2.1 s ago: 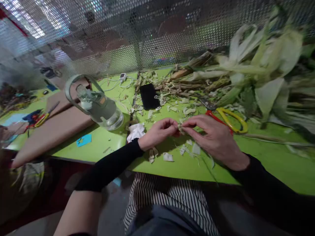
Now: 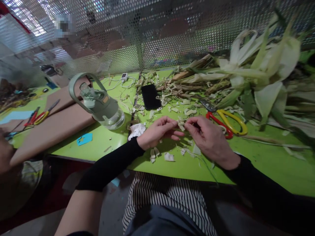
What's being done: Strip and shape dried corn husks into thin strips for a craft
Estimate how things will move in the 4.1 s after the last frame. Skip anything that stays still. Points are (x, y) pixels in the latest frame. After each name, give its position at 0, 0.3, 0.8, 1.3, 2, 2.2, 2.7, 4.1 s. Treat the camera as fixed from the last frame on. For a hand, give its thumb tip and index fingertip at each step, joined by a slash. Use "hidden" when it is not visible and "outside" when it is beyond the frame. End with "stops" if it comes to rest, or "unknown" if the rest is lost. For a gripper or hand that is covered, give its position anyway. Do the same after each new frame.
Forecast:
left hand: (179, 122)/(175, 125) (175, 121)/(172, 124) (180, 120)/(172, 122) (181, 121)/(176, 124) (193, 132)/(184, 129) (193, 131)/(180, 131) (187, 126)/(182, 129) (188, 124)/(185, 123)
right hand: (185, 124)/(186, 127) (183, 127)/(183, 129) (186, 125)/(188, 129) (183, 128)/(186, 131) (184, 128)/(188, 133) (184, 128)/(190, 133) (187, 122)/(190, 122) (181, 129)/(185, 139)

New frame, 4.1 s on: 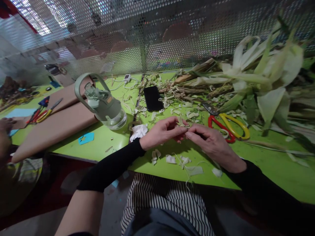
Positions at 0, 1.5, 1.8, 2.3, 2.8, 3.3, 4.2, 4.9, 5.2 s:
thin knotted corn husk strip: (185, 126) (191, 130) (190, 133) (190, 132) (179, 125) (178, 126) (175, 124) (180, 123) (177, 127)
left hand: (191, 127)/(187, 126) (188, 134)/(187, 129) (192, 137)/(182, 145) (189, 138)/(186, 133) (184, 131)/(178, 126) (184, 128)/(175, 127) (182, 126)/(176, 126) (177, 117)/(176, 121) (178, 122)/(175, 124)
right hand: (183, 132)/(188, 142) (191, 131)/(194, 129) (184, 137)/(187, 136) (187, 137)/(189, 128) (177, 128)/(183, 131) (178, 124)/(190, 134) (176, 122)/(182, 135) (181, 113)/(187, 126) (174, 120)/(181, 130)

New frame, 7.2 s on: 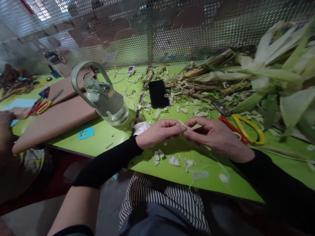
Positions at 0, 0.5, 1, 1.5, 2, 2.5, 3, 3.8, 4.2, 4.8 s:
thin knotted corn husk strip: (187, 127) (189, 124) (186, 121) (186, 121) (184, 118) (186, 122) (185, 125) (184, 123) (186, 125) (183, 123)
left hand: (192, 127)/(177, 135) (192, 126)/(176, 136) (188, 123)/(186, 117) (187, 123)/(185, 121) (181, 118)/(185, 115) (190, 126)/(185, 122) (195, 131)/(184, 129) (189, 128)/(183, 124) (189, 131)/(184, 127) (186, 124)/(182, 125)
right hand: (179, 135)/(183, 132) (184, 129)/(191, 127) (186, 122)/(186, 114) (190, 119)/(188, 117) (174, 136)/(174, 141) (187, 123)/(192, 128) (186, 122)/(202, 135) (185, 128)/(190, 136) (184, 128)/(198, 140) (181, 127)/(183, 106)

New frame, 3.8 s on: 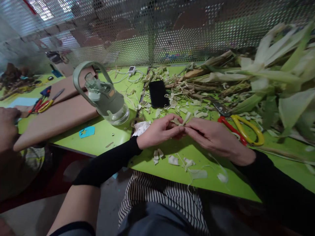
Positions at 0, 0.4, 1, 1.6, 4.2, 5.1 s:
left hand: (188, 128)/(182, 124) (188, 131)/(183, 127) (185, 123)/(181, 125) (184, 121)/(179, 128) unknown
right hand: (184, 128)/(189, 136) (183, 128)/(196, 139) (180, 127)/(182, 106) (184, 121)/(175, 121) (258, 101)/(255, 102) unknown

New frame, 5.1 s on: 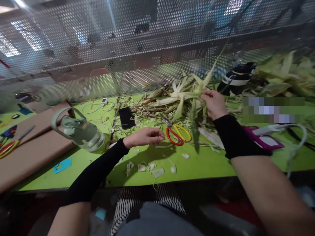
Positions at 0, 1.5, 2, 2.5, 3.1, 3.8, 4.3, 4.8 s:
cream husk leaf with a dark spot: hidden (180, 145) (145, 142) (129, 125) (140, 119) (142, 119) (139, 119) (140, 112)
left hand: (165, 139)/(163, 140) (174, 136)/(169, 142) (146, 132)/(142, 138) (133, 121)/(130, 129) (142, 134)/(140, 142) (144, 135)/(141, 144) (145, 134)/(141, 146) (144, 130)/(143, 140)

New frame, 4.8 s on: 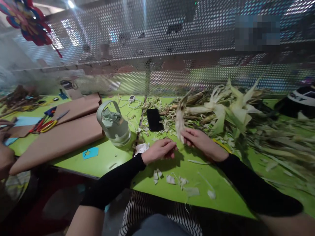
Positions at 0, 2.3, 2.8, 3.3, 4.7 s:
cream husk leaf with a dark spot: (180, 120) (192, 109) stops
long yellow-green husk leaf: hidden (307, 139) (195, 135) (177, 127) (254, 140)
left hand: (180, 140)/(176, 151) (186, 159)/(178, 165) (192, 139)/(190, 140) (175, 128)/(174, 130) (163, 122)/(163, 122)
right hand: (177, 131)/(184, 139) outside (214, 153)/(199, 148) (182, 135)/(184, 128) (286, 116)/(304, 109)

